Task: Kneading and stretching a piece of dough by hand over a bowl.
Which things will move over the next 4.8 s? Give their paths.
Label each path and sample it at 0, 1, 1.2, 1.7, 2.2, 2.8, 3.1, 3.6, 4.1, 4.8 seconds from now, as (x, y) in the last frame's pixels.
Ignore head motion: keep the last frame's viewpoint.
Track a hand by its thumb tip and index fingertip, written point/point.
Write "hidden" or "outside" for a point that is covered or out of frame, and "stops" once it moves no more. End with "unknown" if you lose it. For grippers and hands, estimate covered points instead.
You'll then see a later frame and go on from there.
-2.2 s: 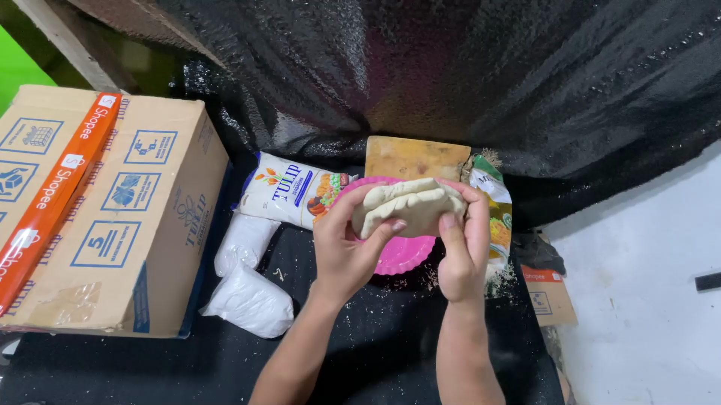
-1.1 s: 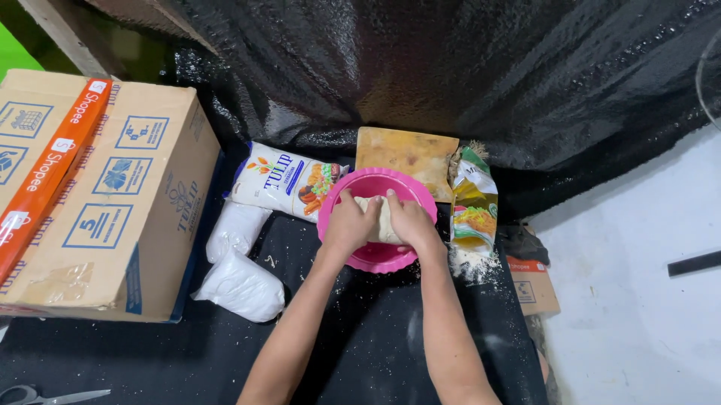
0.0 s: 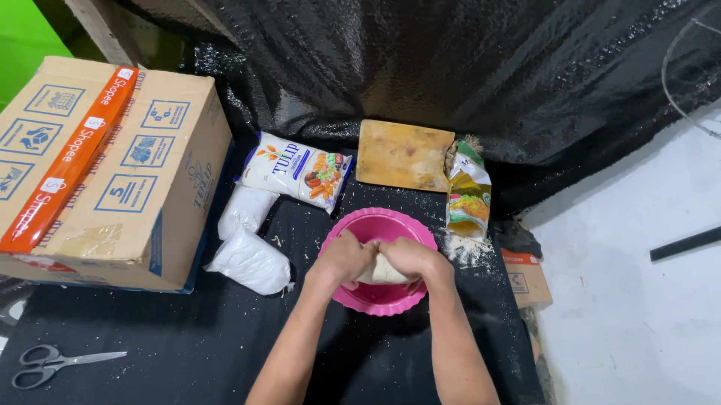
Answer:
pale dough lump: (382, 268) (373, 251) (376, 257) (373, 270) (374, 267) (376, 267) (375, 268) (377, 263) stops
left hand: (376, 244)/(350, 245) (369, 232)/(365, 231) (353, 228)/(362, 240) (343, 225)/(367, 248) (344, 220)/(367, 244) (349, 221)/(372, 243) (352, 224)/(369, 242) (356, 219)/(372, 240) (358, 218)/(378, 242) (347, 214)/(366, 239)
right hand: (366, 251)/(384, 268) (393, 229)/(387, 255) (395, 229)/(390, 256) (390, 233)/(385, 257) (393, 232)/(383, 250) (392, 235)/(386, 250) (390, 237)/(383, 254) (395, 232)/(388, 249) (408, 231)/(393, 258) (414, 230)/(396, 254)

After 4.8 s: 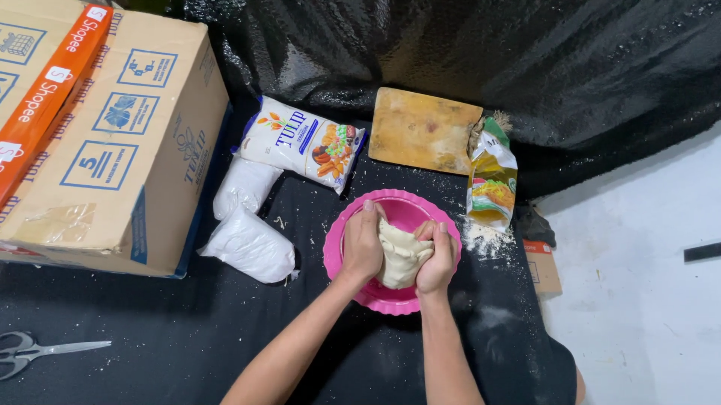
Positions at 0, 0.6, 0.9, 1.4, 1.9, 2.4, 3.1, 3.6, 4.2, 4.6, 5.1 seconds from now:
pale dough lump: (401, 254) (404, 259) (406, 265) (412, 261) (430, 239) (411, 210) (435, 235) (423, 232) (410, 263) (411, 275) (406, 286)
left hand: (368, 200)/(388, 229) (376, 199)/(405, 232) (379, 209)/(397, 190) (376, 208)/(404, 205) (447, 268)/(428, 227) (414, 227)/(399, 198) (433, 260)/(429, 201) (415, 228)/(408, 198) (388, 254)/(405, 251) (389, 250)/(396, 267) (390, 243)/(389, 272)
right hand: (444, 222)/(420, 247) (443, 220)/(419, 250) (443, 233)/(381, 206) (445, 224)/(425, 231) (470, 223)/(458, 219) (438, 224)/(432, 207) (478, 231)/(456, 222) (450, 222)/(432, 219) (436, 254)/(418, 255) (442, 261)/(418, 268) (425, 265)/(411, 278)

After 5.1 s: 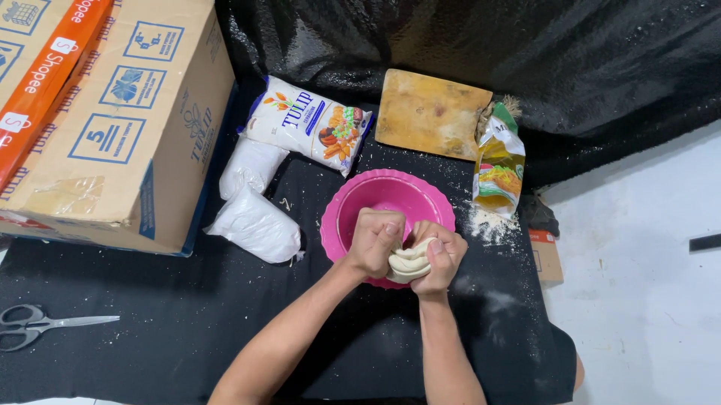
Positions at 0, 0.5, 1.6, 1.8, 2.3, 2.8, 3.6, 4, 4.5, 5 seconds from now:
pale dough lump: (410, 262) (418, 241) (438, 260) (440, 247) (420, 201) (430, 221) (417, 254) (412, 260) (391, 254) (401, 260)
left hand: (396, 218)/(393, 249) (383, 218)/(406, 197) (458, 306)/(452, 191) (452, 297)/(450, 189) (425, 216)/(410, 175) (427, 229)/(423, 188) (420, 231)/(407, 243) (415, 225)/(399, 241) (374, 202)/(384, 164) (383, 212)/(377, 170)
right hand: (430, 241)/(415, 256) (458, 229)/(434, 238) (471, 252)/(435, 230) (503, 243)/(454, 219) (482, 222)/(466, 187) (470, 227)/(471, 191) (457, 240)/(441, 257) (450, 235)/(434, 255) (429, 240)/(382, 195) (419, 261)/(390, 195)

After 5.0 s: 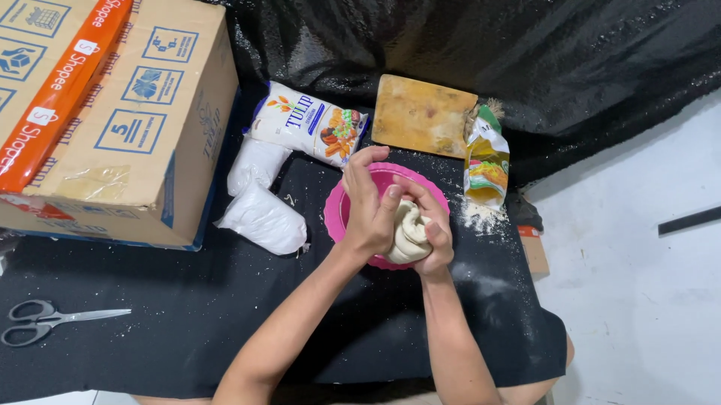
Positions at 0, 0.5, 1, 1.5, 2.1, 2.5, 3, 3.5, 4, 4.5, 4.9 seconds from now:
pale dough lump: (409, 234) (402, 219) (428, 216) (436, 207) (441, 206) (425, 207) (425, 213) (420, 232) (420, 239) (418, 240) (408, 224)
left hand: (394, 187)/(385, 154) (379, 167)/(390, 165) (438, 239)/(430, 195) (445, 233)/(432, 188) (434, 229)/(441, 181) (441, 230)/(413, 172) (420, 209)/(417, 183) (421, 224)/(422, 215) (412, 216)/(409, 231) (405, 208)/(399, 233) (374, 195)/(395, 215)
right hand: (425, 233)/(394, 179) (412, 196)/(386, 186) (455, 192)/(437, 201) (481, 196)/(462, 175) (492, 192)/(454, 179) (465, 199)/(440, 185) (453, 214)/(434, 206) (449, 218)/(427, 227) (449, 222)/(424, 232) (446, 217)/(422, 234) (463, 220)/(442, 192)

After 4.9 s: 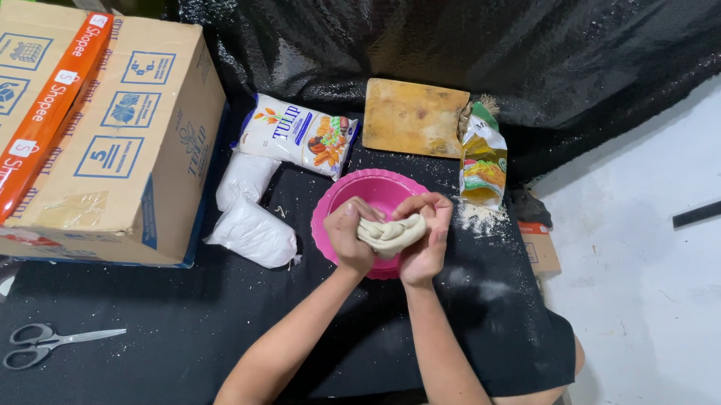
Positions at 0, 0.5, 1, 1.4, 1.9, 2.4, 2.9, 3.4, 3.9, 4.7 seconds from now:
pale dough lump: (391, 234) (413, 221) (412, 225) (412, 239) (402, 249) (405, 244) (402, 250) (409, 240) (401, 249) (409, 234)
left hand: (353, 206)/(378, 225) (367, 210)/(398, 218) (384, 221)/(403, 190) (375, 222)/(395, 232) (387, 231)/(384, 245) (377, 223)/(398, 228) (381, 217)/(369, 243) (394, 218)/(391, 219) (389, 215)/(379, 241) (415, 239)/(422, 203)
right hand: (446, 228)/(426, 198) (455, 220)/(431, 204) (404, 234)/(432, 210) (407, 250)/(413, 230) (411, 243)/(410, 253) (431, 240)/(416, 242) (417, 240)/(417, 255) (437, 229)/(432, 250) (421, 245)/(412, 257) (418, 229)/(412, 255)

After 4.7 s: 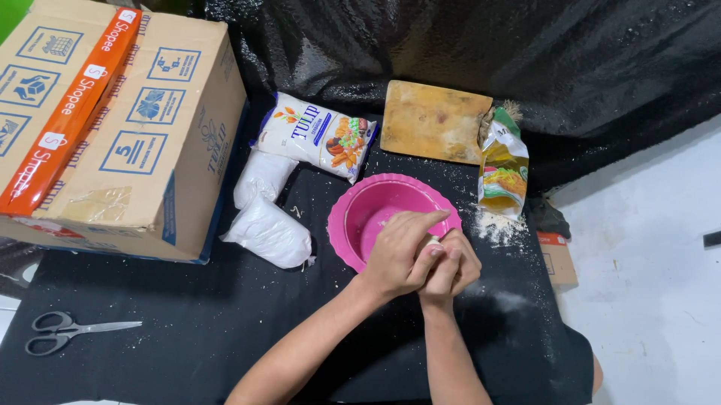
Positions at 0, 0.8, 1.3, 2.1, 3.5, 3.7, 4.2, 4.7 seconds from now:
pale dough lump: (431, 243) (407, 238) (421, 242) (424, 243) (436, 250) (424, 266) (433, 251) (443, 252)
left hand: (438, 248)/(446, 211) (380, 209)/(402, 227) (368, 212)/(407, 225) (402, 213)/(400, 232) (415, 256)/(427, 233) (395, 249)/(401, 268) (413, 247)/(420, 231) (407, 248)/(422, 232)
right hand: (441, 238)/(434, 264) (434, 253)/(436, 218) (480, 225)/(441, 239) (461, 210)/(426, 229) (480, 228)/(455, 248) (455, 242)/(433, 264) (476, 229)/(457, 248) (485, 229)/(457, 237)

